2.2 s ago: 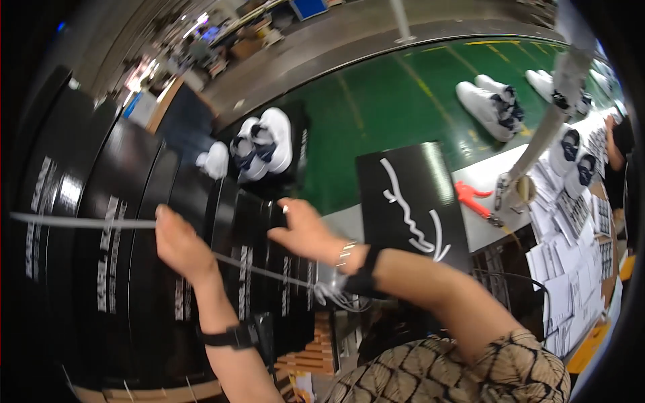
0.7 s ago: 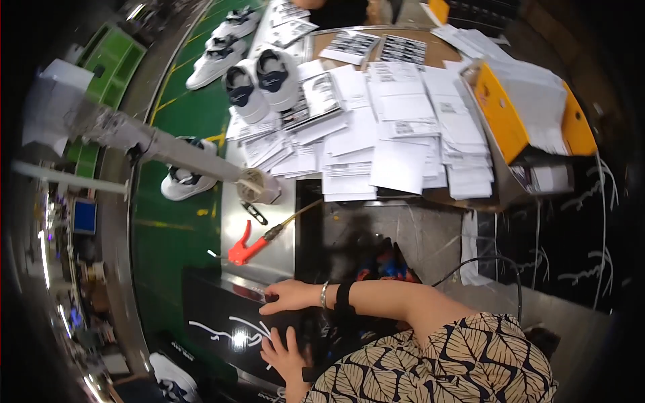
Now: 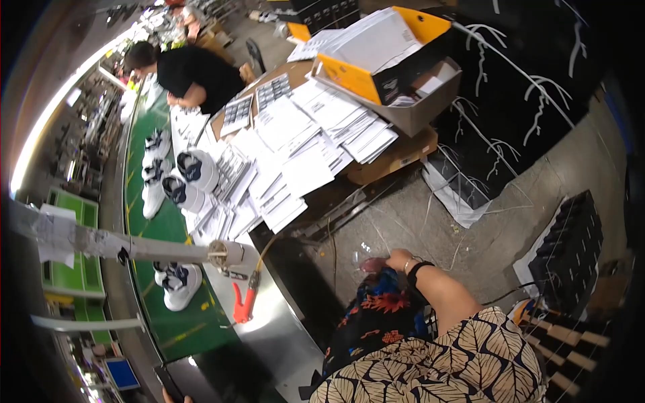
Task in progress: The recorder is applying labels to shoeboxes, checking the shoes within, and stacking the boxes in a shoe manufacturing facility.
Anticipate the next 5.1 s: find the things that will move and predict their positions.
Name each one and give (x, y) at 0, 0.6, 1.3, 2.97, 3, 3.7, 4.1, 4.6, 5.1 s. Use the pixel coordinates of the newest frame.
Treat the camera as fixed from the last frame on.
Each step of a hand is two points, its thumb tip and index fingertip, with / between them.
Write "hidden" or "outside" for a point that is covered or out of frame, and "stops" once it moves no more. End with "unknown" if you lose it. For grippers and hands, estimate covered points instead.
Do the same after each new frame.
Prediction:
black Karl Kani shoebox: (207, 383) (210, 388) (204, 396) (214, 378) (214, 378) (227, 383) (227, 385) (230, 389) (243, 392)
barcode label sticker: hidden hidden (221, 323) (151, 351) (153, 356) (188, 371) (188, 376) (187, 382) (201, 390)
left hand: (186, 399)/(167, 391) outside outside (188, 386)/(170, 385) (184, 384)/(170, 383) (196, 382)/(201, 389) (199, 385)/(202, 395) outside outside
right hand: (382, 263)/(389, 262) (364, 271)/(370, 267) (229, 324)/(234, 325) (143, 338)/(142, 334) (146, 342)/(145, 339) (179, 365)/(178, 358) (183, 368)/(176, 362) outside (216, 318)/(199, 312)

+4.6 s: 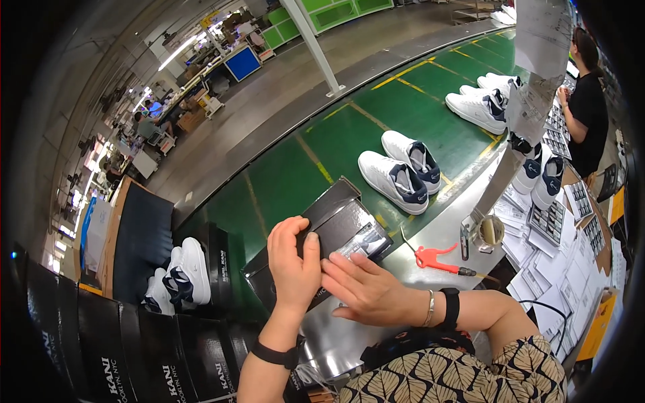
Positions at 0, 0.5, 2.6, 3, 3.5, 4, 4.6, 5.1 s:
black Karl Kani shoebox: (319, 245) (316, 259) (313, 220) stops
pair of white and navy sneakers: (400, 172) (400, 172) (298, 193) stops
barcode label sticker: (363, 245) (351, 259) hidden hidden hidden hidden hidden hidden
white plastic tying string: hidden hidden (275, 383) (275, 383) (228, 327) (228, 318) (317, 378) (323, 376)
left hand: (310, 237)/(305, 226) (308, 240)/(290, 219) outside outside (241, 398)/(225, 388) (242, 398)/(226, 388) (241, 395)/(234, 392) (244, 396)/(238, 393)
right hand: (343, 301)/(328, 276) (422, 237)/(423, 213) (324, 198)/(312, 197) (333, 308)/(322, 307) (327, 356)/(321, 346) (321, 350)/(324, 352) (339, 353)/(346, 355) (348, 359)/(353, 357)

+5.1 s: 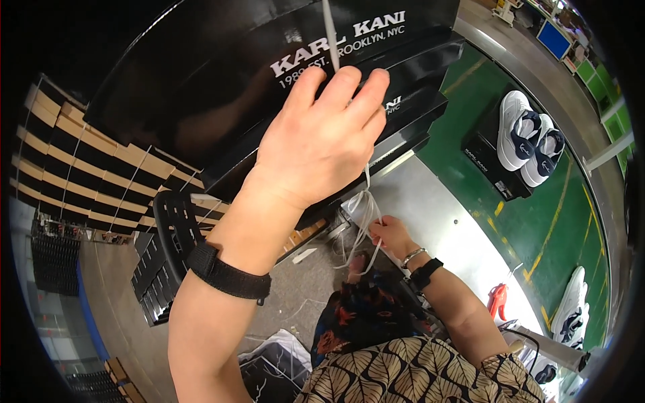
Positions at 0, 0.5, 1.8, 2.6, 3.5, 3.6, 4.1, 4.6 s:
white plastic tying string: (365, 210) (362, 220) (376, 226) (392, 237) (392, 235) (397, 235) (406, 251) (417, 252)
left hand: (361, 122)/(370, 111) (373, 130)/(376, 119) (390, 148)/(398, 138) (399, 159)/(413, 151) (423, 172)/(425, 169) (428, 170)/(431, 167) (428, 181)/(440, 173) (435, 180)/(451, 172)
right hand: (371, 226)/(371, 230) (348, 248)/(352, 244) (362, 246)/(363, 249) (404, 263)/(404, 263) (394, 235)/(389, 237) (397, 239)/(396, 237) (424, 282)/(426, 282) (445, 304)/(447, 298)

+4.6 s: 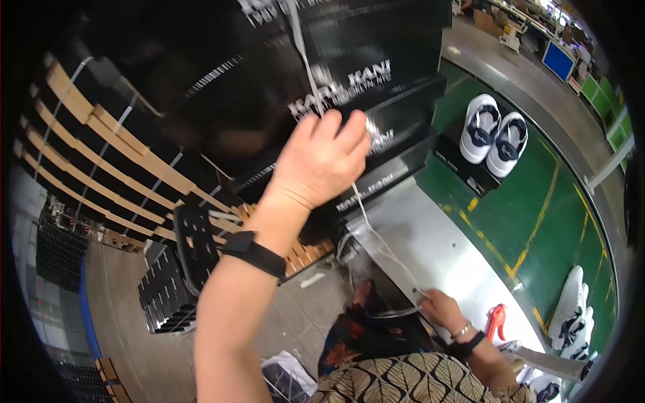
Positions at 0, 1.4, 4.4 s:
pair of white and navy sneakers: (571, 310) hidden (554, 261)
white plastic tying string: (378, 237) (391, 261) hidden
left hand: (351, 149)/(357, 139) (209, 232)/(206, 230) unknown
right hand: (424, 303)/(427, 299) (418, 292)/(422, 279) (531, 285)/(534, 292)

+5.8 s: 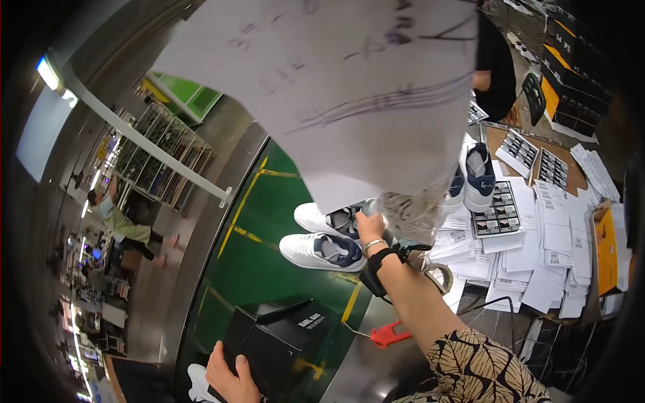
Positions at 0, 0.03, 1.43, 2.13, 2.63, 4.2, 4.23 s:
black Karl Kani shoebox: (277, 343) (276, 345) (283, 380) (281, 380) (281, 383) (271, 395) (269, 395)
barcode label sticker: (363, 209) (360, 209) (290, 371) (310, 376) (308, 380) (287, 402) (287, 402)
left hand: (240, 357)/(217, 344) (240, 359)/(217, 347) (290, 387)/(288, 389) (292, 387)/(289, 395) (292, 390)/(289, 399) (254, 400)/(229, 394) (252, 399)/(227, 394)
right hand: (354, 217)/(359, 216) (354, 216)/(360, 214) (294, 372)/(274, 332) (306, 362)/(294, 342) (302, 369)/(289, 350) outside outside

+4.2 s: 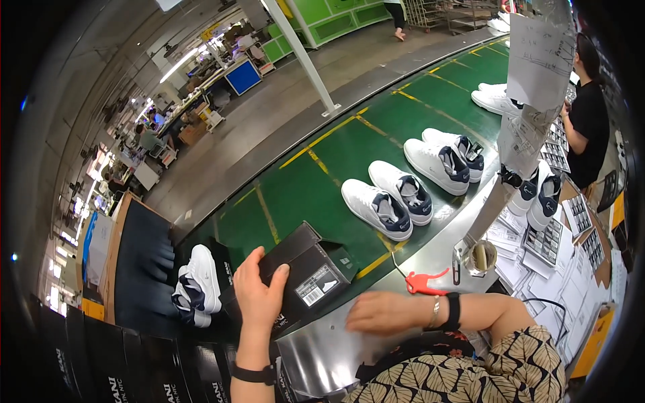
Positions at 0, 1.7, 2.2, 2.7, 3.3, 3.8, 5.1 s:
black Karl Kani shoebox: (292, 279) (280, 234) stops
black Karl Kani shoebox: hidden hidden hidden (227, 229) (310, 301) (312, 297) (308, 317)
pair of white and navy sneakers: (387, 199) (272, 232) (261, 239) stops
barcode label sticker: hidden hidden hidden hidden (461, 162) (450, 164) (348, 296)
right hand: (366, 326)/(353, 325) (291, 253)/(283, 251) (416, 185)/(419, 177) (442, 188)/(449, 188) (453, 170)/(460, 164) (448, 171)/(454, 167) (352, 275)/(348, 257)

